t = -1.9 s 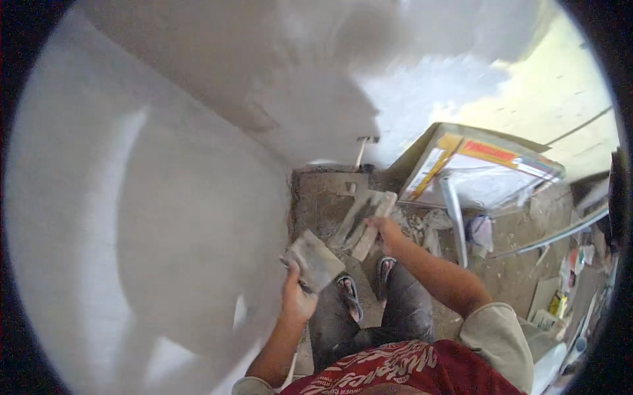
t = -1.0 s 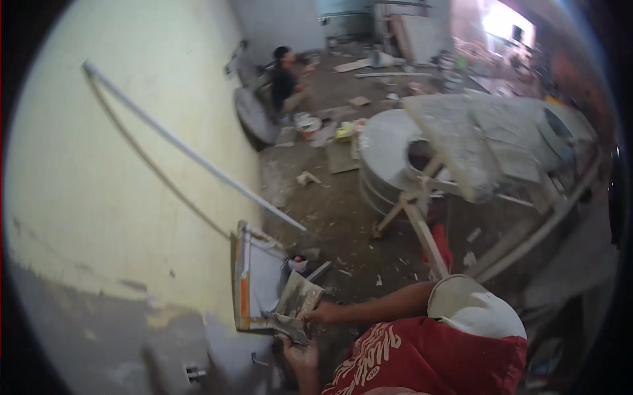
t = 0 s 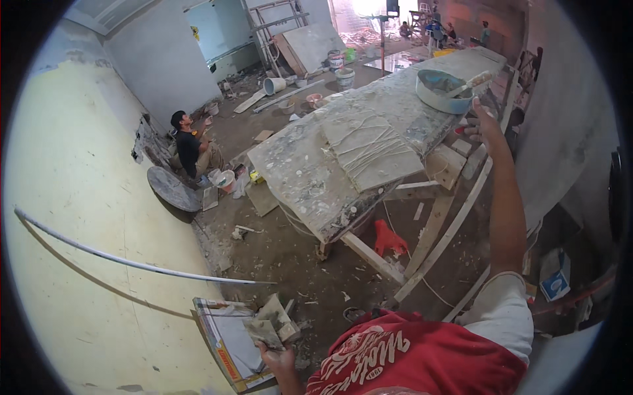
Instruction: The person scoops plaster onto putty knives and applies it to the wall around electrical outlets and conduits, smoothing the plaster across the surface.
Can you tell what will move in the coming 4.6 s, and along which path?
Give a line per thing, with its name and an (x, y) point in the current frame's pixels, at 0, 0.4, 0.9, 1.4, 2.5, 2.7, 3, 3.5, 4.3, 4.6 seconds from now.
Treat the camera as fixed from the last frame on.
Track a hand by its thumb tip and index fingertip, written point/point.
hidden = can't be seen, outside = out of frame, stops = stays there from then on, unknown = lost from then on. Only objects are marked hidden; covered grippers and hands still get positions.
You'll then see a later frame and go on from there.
wide putty knife with wooden grip: (278, 317) (274, 332) (270, 342) (268, 379) outside (323, 383) (319, 374) (318, 360) stops
small square putty knife with dark grip: (262, 334) (263, 348) (259, 355) (256, 384) outside (327, 394) (324, 383) (321, 370) (319, 364) (320, 364)
light blue plaster dipper: (443, 92) (441, 91) (448, 93) (373, 102) (303, 370) (304, 365) (312, 360) (307, 369) stops
narrow scraper with wooden handle: (469, 85) (469, 85) (473, 84) (408, 64) (294, 360) (297, 355) (303, 353) (303, 353) (303, 347) (304, 341)
left hand: (255, 339)/(261, 325) (257, 354)/(262, 340) (254, 363)/(258, 349) (252, 390)/(251, 378) outside outside/(319, 393) (320, 388)/(316, 382) (318, 376)/(313, 371) (314, 370)/(311, 363) (316, 370)/(313, 363)
right hand: (477, 95)/(474, 106) (465, 90)/(464, 100) (471, 90)/(469, 93) (443, 108)/(424, 103) (305, 351)/(303, 350) (306, 346)/(303, 346) (313, 340)/(310, 342) (299, 347)/(294, 350) (298, 341)/(297, 341) (302, 336)/(300, 335)

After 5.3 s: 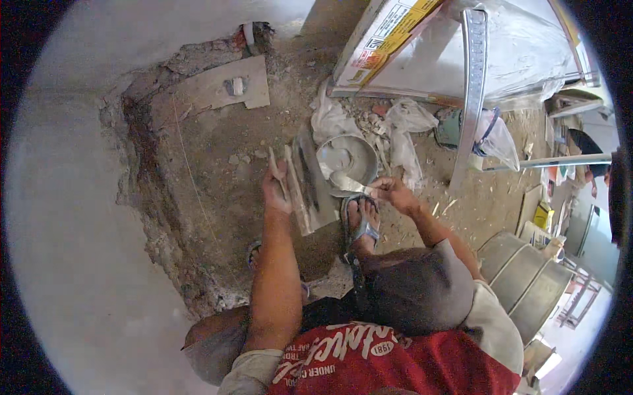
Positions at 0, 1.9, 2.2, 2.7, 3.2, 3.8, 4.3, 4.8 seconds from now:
wide putty knife with wooden grip: (311, 184) (300, 120) (284, 83) (124, 173) (109, 168) (70, 188) (66, 199) (67, 197)
small square putty knife with dark grip: (278, 174) (245, 121) (192, 114) (297, 116) (217, 96) (260, 21) (146, 44) outside
narrow scraper with wooden handle: (356, 186) (359, 164) (362, 169) (366, 175) (371, 182) stops
left hand: (275, 159)/(287, 153) (226, 139)/(246, 112) (180, 144)/(207, 109) (70, 209)/(72, 183) (117, 202)/(98, 179) (66, 203)/(66, 198) (65, 221)/(69, 207) (68, 227)/(72, 213)
right hand: (375, 191)/(371, 188) (358, 171)/(366, 154) (230, 165)/(242, 134) (324, 61)/(292, 64) (227, 65)/(207, 84) (243, 34)/(246, 26) (149, 54)/(184, 10) (199, 19)/outside

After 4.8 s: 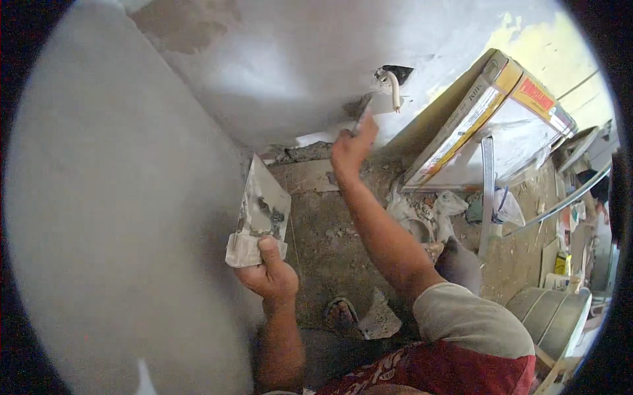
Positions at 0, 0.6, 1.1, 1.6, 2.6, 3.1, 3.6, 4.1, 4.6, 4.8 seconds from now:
wide putty knife with wooden grip: (260, 214) (236, 234) (249, 231) (239, 231) (234, 231) (239, 234) (238, 239) stops
small square putty knife with dark grip: (364, 115) (304, 143) (316, 129) (365, 134) (331, 119) (326, 135) (345, 74) (330, 110) (324, 142) (342, 151)
left hand: (260, 236)/(250, 229) (232, 259)/(229, 249) (240, 260)/(236, 251) (236, 256)/(240, 251) (234, 257)/(210, 246) (237, 261)/(214, 252) (236, 266)/(212, 255) (232, 265)/(221, 252) (238, 266)/(204, 257) (240, 262)/(208, 254)
right hand: (348, 129)/(366, 108) (299, 157)/(305, 143) (293, 137)/(318, 120) (364, 124)/(362, 120) (336, 123)/(333, 96) (338, 141)/(327, 118) (354, 92)/(351, 57) (340, 122)/(332, 91) (332, 147)/(320, 125) (348, 154)/(353, 134)

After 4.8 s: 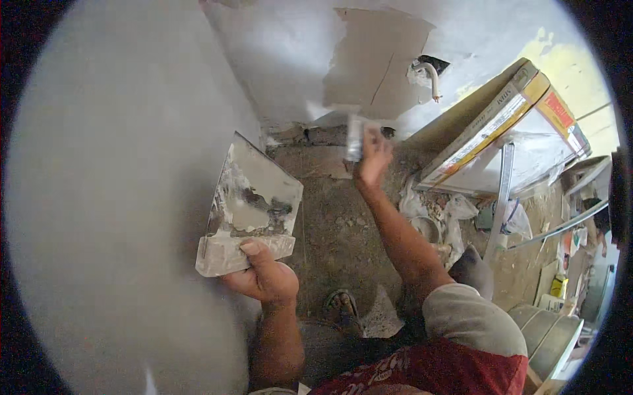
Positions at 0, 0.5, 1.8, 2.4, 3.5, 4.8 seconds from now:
wide putty knife with wooden grip: (251, 206) (252, 207) (329, 244) (308, 203) (315, 196) (303, 206)
small square putty knife with dark grip: (366, 137) (337, 117) (350, 185) (418, 113) (355, 135) hidden
left hand: (254, 235)/(219, 223) (246, 235)/(230, 223) (280, 195)/(299, 181) (260, 183)/(276, 166) (294, 175)/(312, 166) (257, 233)/(273, 191)
right hand: (372, 141)/(380, 122) (330, 127)/(345, 107) (363, 193)/(342, 178) (393, 118)/(415, 109) (366, 146)/(370, 131) (312, 188)/(295, 165)

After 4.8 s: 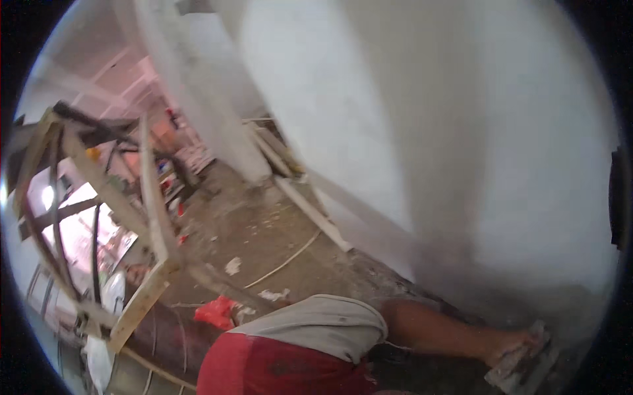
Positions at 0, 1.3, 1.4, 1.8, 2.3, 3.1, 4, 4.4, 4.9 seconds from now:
wide putty knife with wooden grip: (529, 367) (528, 387) (519, 394) (526, 389) (525, 386) (532, 381) outside outside (532, 394)
left hand: (538, 336)/(543, 352) (548, 357)/(549, 362) (543, 361)/(544, 368) (547, 361)/(543, 371) (548, 361)/(545, 367) (555, 355)/(551, 371) (539, 372)/(546, 370) (537, 375)/(540, 376) (535, 380)/(547, 361)

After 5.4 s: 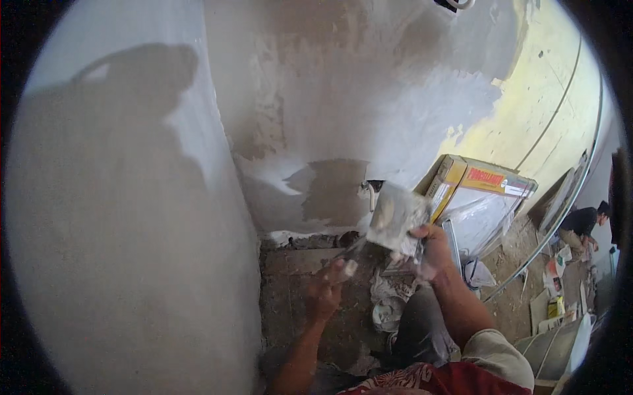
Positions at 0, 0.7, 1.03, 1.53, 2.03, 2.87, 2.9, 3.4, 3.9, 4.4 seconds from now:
wide putty knife with wooden grip: (341, 265) (281, 251) (282, 252) (266, 254) (273, 251) (276, 251) (274, 251) stops
small square putty knife with dark grip: (399, 220) (338, 167) (343, 106) (332, 188) (343, 185) (444, 114) (432, 108) (297, 171) (299, 155) (395, 128)
left hand: (339, 277)/(330, 260) (283, 263)/(261, 254) (280, 265)/(261, 257) (265, 265)/(248, 261) (272, 264)/(251, 258) (272, 263)/(255, 257) (271, 263)/(255, 258) (268, 263)/(252, 258) (268, 263)/(252, 257) (262, 262)/(244, 258)
right hand: (412, 227)/(395, 214) (349, 170)/(338, 142) (360, 119)/(350, 85) (345, 196)/(334, 170) (359, 187)/(344, 164) (426, 144)/(430, 117) (427, 134)/(431, 106) (317, 176)/(308, 145) (323, 167)/(320, 135) (381, 159)/(393, 125)

